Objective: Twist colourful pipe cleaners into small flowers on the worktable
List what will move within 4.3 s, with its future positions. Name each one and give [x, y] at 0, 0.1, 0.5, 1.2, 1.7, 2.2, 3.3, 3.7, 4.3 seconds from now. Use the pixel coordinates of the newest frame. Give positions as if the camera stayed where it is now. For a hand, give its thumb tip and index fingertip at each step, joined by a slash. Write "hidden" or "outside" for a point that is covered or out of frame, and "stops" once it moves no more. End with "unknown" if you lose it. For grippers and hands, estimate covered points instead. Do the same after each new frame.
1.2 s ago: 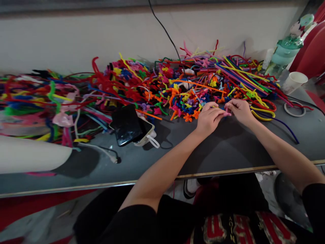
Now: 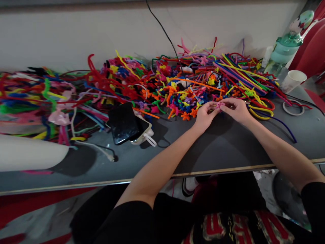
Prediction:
small pink pipe cleaner flower: [220, 106] [219, 106] [222, 103] [222, 108] [222, 108] [220, 110] [220, 111] [221, 107] [212, 106]
left hand: [222, 108]/[219, 105] [220, 106]/[217, 104] [220, 107]/[219, 109] [218, 110]/[215, 117] [218, 111]/[215, 119] [217, 111]/[217, 118] [218, 111]/[217, 109] [223, 111]/[219, 101] [212, 104]/[214, 103]
right hand: [219, 106]/[219, 104] [219, 106]/[220, 107] [219, 104]/[221, 104] [215, 110]/[221, 110] [216, 111]/[224, 109] [216, 111]/[222, 111] [216, 109]/[218, 110] [219, 106]/[221, 108] unknown

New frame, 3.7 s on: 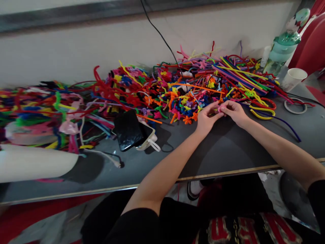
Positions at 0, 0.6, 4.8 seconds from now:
small pink pipe cleaner flower: [221, 108] [213, 107] [218, 107]
left hand: [224, 111]/[220, 102] [213, 105]/[215, 104] [217, 104]/[220, 106]

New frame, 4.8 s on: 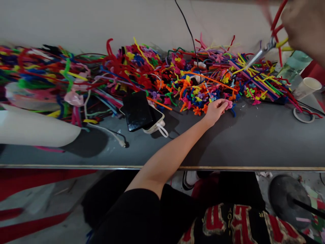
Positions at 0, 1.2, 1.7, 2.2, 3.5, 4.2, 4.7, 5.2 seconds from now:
small pink pipe cleaner flower: [229, 104] [226, 102] [226, 103] [223, 99] [224, 105] [224, 105] [221, 105] [222, 105]
scissors with red and yellow handles: hidden [248, 69] [252, 76] [256, 82] [242, 105] stops
left hand: [228, 102]/[230, 103] [228, 99]/[226, 101] [227, 100]/[229, 102] [225, 97]/[225, 100] [226, 101]/[228, 102] [226, 101]/[225, 103] stops

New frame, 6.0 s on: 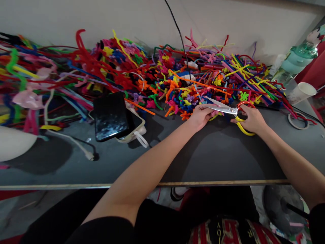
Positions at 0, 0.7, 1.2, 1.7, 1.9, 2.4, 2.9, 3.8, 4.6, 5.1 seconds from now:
small pink pipe cleaner flower: [214, 110] [218, 107] [220, 111] [220, 113] [220, 113] [219, 112] [218, 111] [218, 111] [219, 112] [221, 109]
scissors with red and yellow handles: [234, 110] [249, 100] [237, 112] [237, 113] [237, 113] [237, 112] [237, 111] [237, 111] [236, 112] [243, 108]
left hand: [218, 107]/[216, 108] [221, 107]/[219, 107] [223, 110]/[222, 113] [224, 111]/[222, 114] [224, 112]/[222, 114] [223, 112]/[221, 112] [222, 113]/[221, 112] [221, 112]/[221, 111] [223, 113]/[223, 112] [223, 106]/[221, 109]
right hand: [230, 121]/[236, 112] [242, 111]/[244, 101] [236, 123]/[241, 113] [235, 124]/[239, 113] [235, 124]/[239, 114] [234, 124]/[237, 108] [234, 124]/[238, 110] stops

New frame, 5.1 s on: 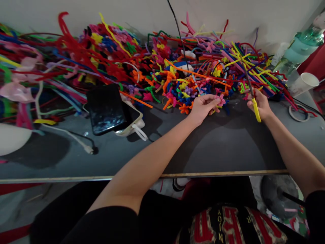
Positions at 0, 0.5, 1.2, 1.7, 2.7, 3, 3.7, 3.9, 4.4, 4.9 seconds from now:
scissors with red and yellow handles: [243, 100] [251, 95] [240, 102] [237, 104] stops

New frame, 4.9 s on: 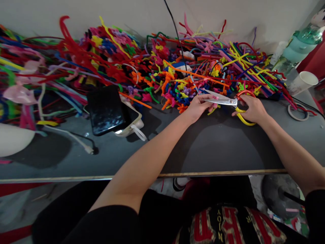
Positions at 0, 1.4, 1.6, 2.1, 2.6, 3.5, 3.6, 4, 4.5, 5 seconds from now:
scissors with red and yellow handles: [234, 102] [242, 94] [236, 100] [234, 104] stops
right hand: [232, 112]/[240, 106] [234, 106]/[242, 99] [232, 110]/[238, 100] [231, 115]/[237, 103] stops

